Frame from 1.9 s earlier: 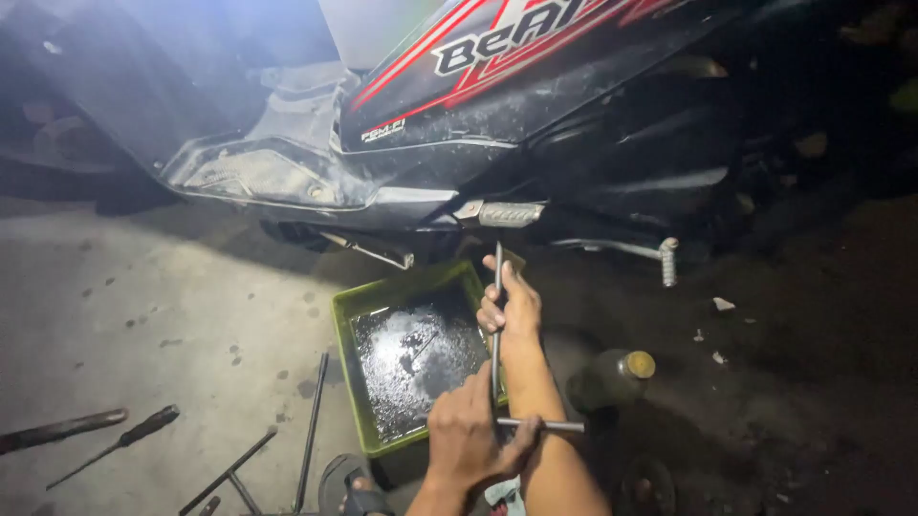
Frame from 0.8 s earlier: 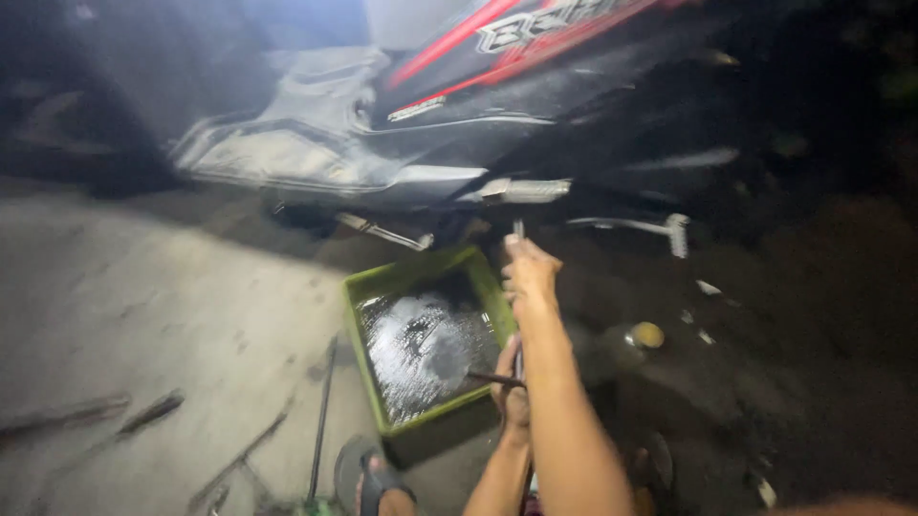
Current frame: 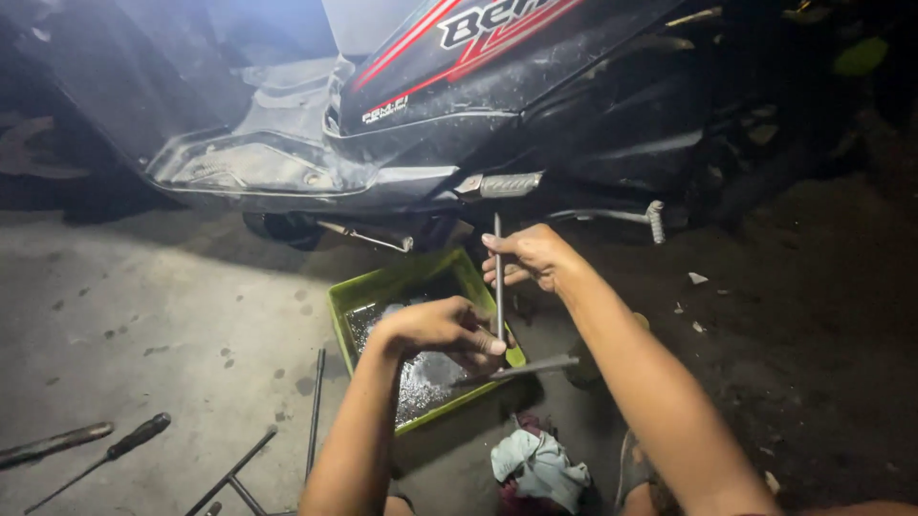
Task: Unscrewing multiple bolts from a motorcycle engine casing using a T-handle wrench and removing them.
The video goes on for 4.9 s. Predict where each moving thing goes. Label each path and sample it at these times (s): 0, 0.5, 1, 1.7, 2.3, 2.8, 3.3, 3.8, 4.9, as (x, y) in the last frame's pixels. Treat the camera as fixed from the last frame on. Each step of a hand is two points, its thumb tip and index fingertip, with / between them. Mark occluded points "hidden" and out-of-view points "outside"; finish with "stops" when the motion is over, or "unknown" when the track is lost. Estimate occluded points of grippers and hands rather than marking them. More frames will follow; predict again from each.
metal T-handle wrench: (499, 304) (492, 298) (488, 302) (491, 306) (487, 312) (483, 309) (485, 313) (487, 312) (478, 311)
left hand: (516, 353)/(501, 354) (508, 332)/(501, 307) (508, 323)/(501, 310) (517, 326)/(506, 300) (518, 302)/(510, 298) (505, 292)/(501, 291) (514, 308)/(505, 286) (509, 296)/(511, 273) (499, 269)/(493, 253)
right hand: (481, 241)/(490, 255) (482, 246)/(484, 249) (479, 248)/(470, 243) (481, 245)/(480, 246) (482, 242)/(487, 241) (476, 241)/(486, 243) (486, 245)/(486, 238) (490, 234)/(480, 232) (490, 215)/(495, 237)

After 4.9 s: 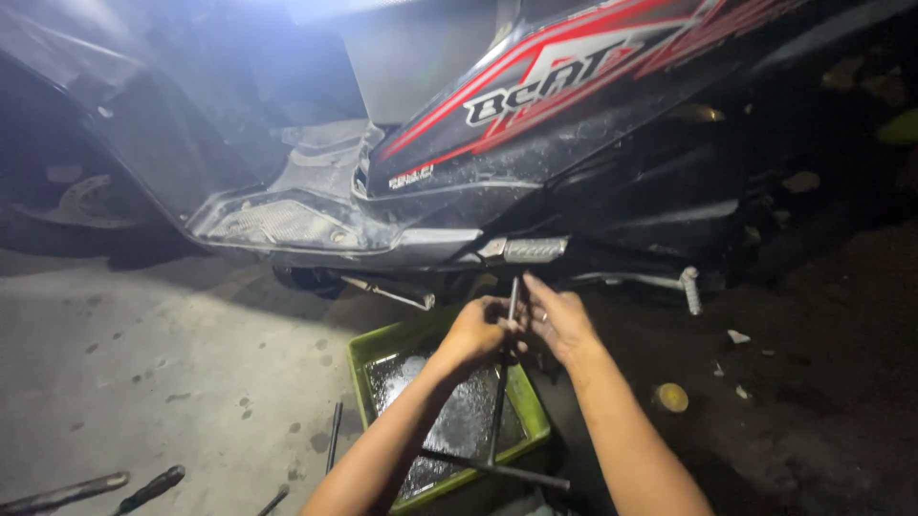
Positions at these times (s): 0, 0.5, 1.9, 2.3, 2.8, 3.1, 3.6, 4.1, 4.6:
metal T-handle wrench: (503, 376) (486, 402) (500, 423) (500, 423) (519, 443) (499, 390) (484, 390) (481, 380) (485, 381)
left hand: (527, 334)/(520, 314) (505, 372)/(502, 358) (519, 400)/(508, 386) (522, 400)/(508, 385) (517, 391)/(513, 375) (502, 349)/(495, 320) (498, 338)/(484, 310) (496, 338)/(486, 311) (498, 333)/(492, 306)
right hand: (518, 275)/(522, 296) (527, 277)/(531, 275) (518, 280)/(527, 285) (514, 280)/(521, 288) (463, 363)/(483, 353) (513, 403)/(520, 394) (484, 423)/(480, 427) (477, 407)/(477, 431) (479, 405)/(485, 428)

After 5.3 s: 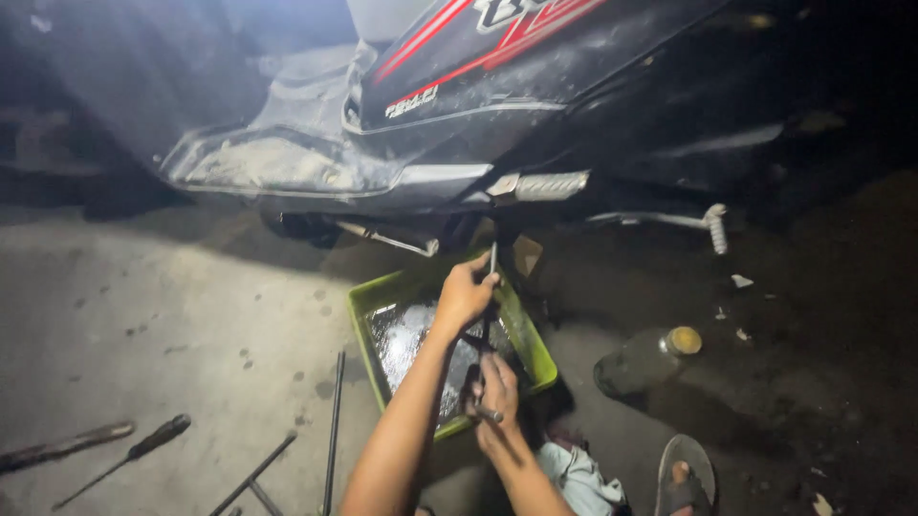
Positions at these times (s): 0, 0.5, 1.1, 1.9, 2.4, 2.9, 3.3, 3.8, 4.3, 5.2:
metal T-handle wrench: (486, 327) (492, 332) (493, 336) (489, 334) (483, 350) (498, 344) (495, 328) (497, 321) (489, 318) (497, 324)
left hand: (494, 280)/(491, 256) (497, 281)/(494, 256) (499, 279)/(493, 254) (495, 268)/(489, 248) (483, 242)/(481, 253) (487, 247)/(479, 265) (474, 244)/(475, 244) (491, 239)/(497, 248) (504, 249)/(485, 242) (480, 363)/(502, 390)
right hand: (485, 357)/(484, 371) (488, 356)/(488, 372) (500, 352)/(497, 384) (489, 358)/(486, 381) (489, 385)/(490, 403) (503, 399)/(496, 388) (497, 359)/(483, 347) (496, 346)/(480, 336) (484, 341)/(474, 355) (472, 350)/(465, 386)

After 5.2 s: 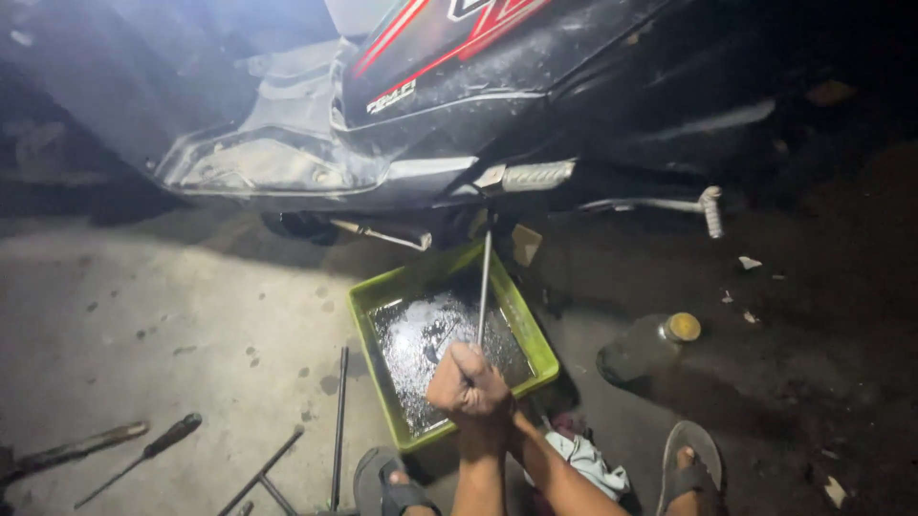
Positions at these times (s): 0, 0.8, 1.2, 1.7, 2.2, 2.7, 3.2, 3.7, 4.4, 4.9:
metal T-handle wrench: (483, 308) (526, 345) (478, 327) (470, 317) (481, 319) (476, 316) (473, 315) (466, 307) (489, 310) (502, 312)
left hand: (461, 349)/(485, 375) (458, 310)/(465, 350) (408, 353)/(408, 382) (427, 330)/(442, 327) (462, 345)/(468, 333) (481, 364)/(471, 331) (485, 353)/(463, 321) (412, 353)/(417, 345) (495, 334)/(483, 323) (514, 325)/(501, 307)
right hand: (462, 336)/(458, 371) (510, 360)/(507, 389) (471, 327)/(468, 327) (467, 313)/(461, 313) (476, 317)/(471, 316) (475, 309)/(467, 308) (477, 306)/(465, 297) (464, 290)/(473, 292) (476, 281)/(473, 280) (481, 274)/(482, 271)

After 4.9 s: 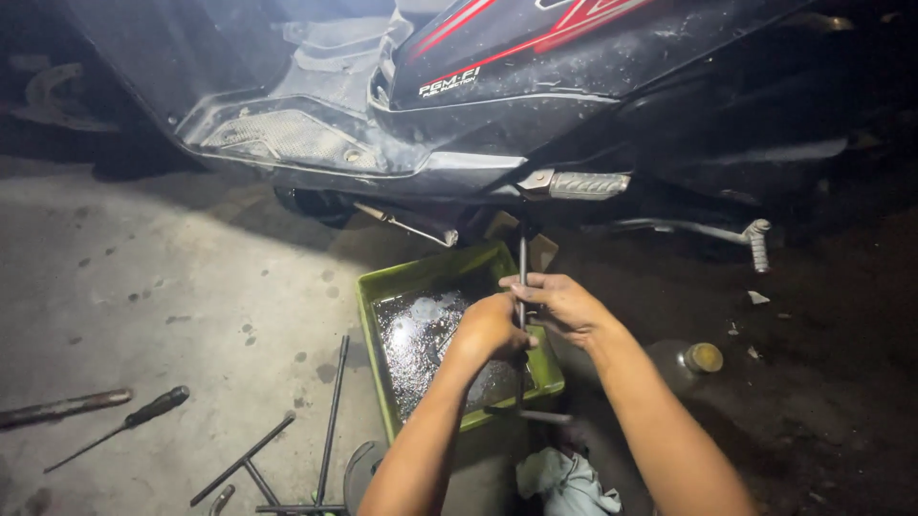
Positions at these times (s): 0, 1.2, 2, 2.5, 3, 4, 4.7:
metal T-handle wrench: (522, 330) (501, 327) stops
left hand: (533, 345)/(519, 324) (525, 338)/(511, 328) (520, 331)/(516, 320) (505, 330)/(500, 314) (514, 328)/(504, 317) (525, 327)/(506, 307) (503, 298)/(483, 252)
right hand: (506, 289)/(504, 285) (498, 277)/(499, 270) (503, 273)/(496, 262) (498, 273)/(507, 269) (502, 276)/(499, 266) (499, 272)/(508, 274) (499, 260)/(501, 262)

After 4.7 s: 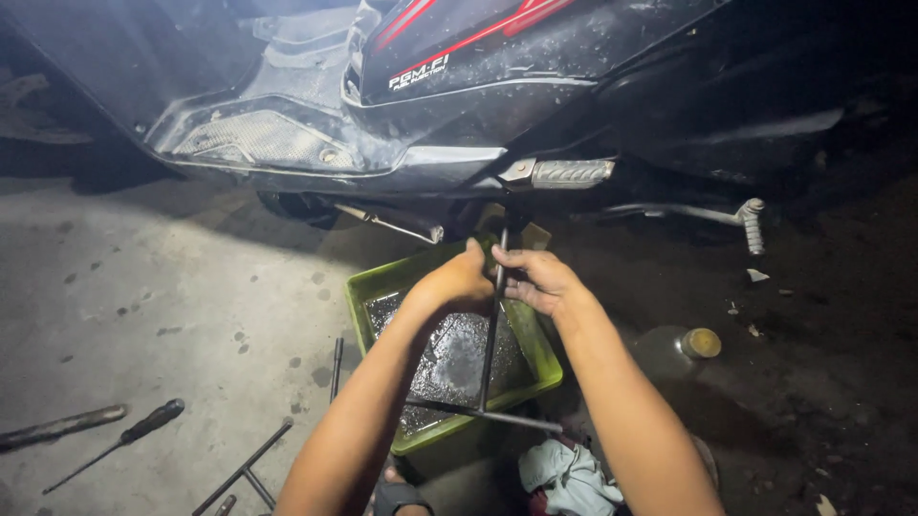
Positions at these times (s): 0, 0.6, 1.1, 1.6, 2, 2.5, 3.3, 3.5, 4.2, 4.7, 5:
metal T-handle wrench: (493, 324) (537, 401) (548, 423) (544, 433) (537, 431) (527, 431) (540, 309) (562, 311) (546, 315) (498, 351) (481, 355)
left hand: (494, 293)/(473, 245) (530, 221)/(504, 219) (493, 215)/(482, 232) (474, 230)/(471, 227) (487, 228)/(479, 229) (495, 224)/(491, 216) (497, 218)/(483, 223) (494, 221)/(477, 224) (507, 227)/(501, 230) (507, 231)/(486, 219) (506, 230)/(495, 223)
right hand: (491, 253)/(493, 255) (520, 353)/(518, 354) (530, 384)/(517, 375) (530, 396)/(520, 387) (522, 396)/(518, 395) (522, 401)/(515, 391) (530, 219)/(516, 222) (546, 228)/(536, 232) (577, 288)/(559, 290) (547, 325)/(557, 315) (558, 299)/(568, 305)

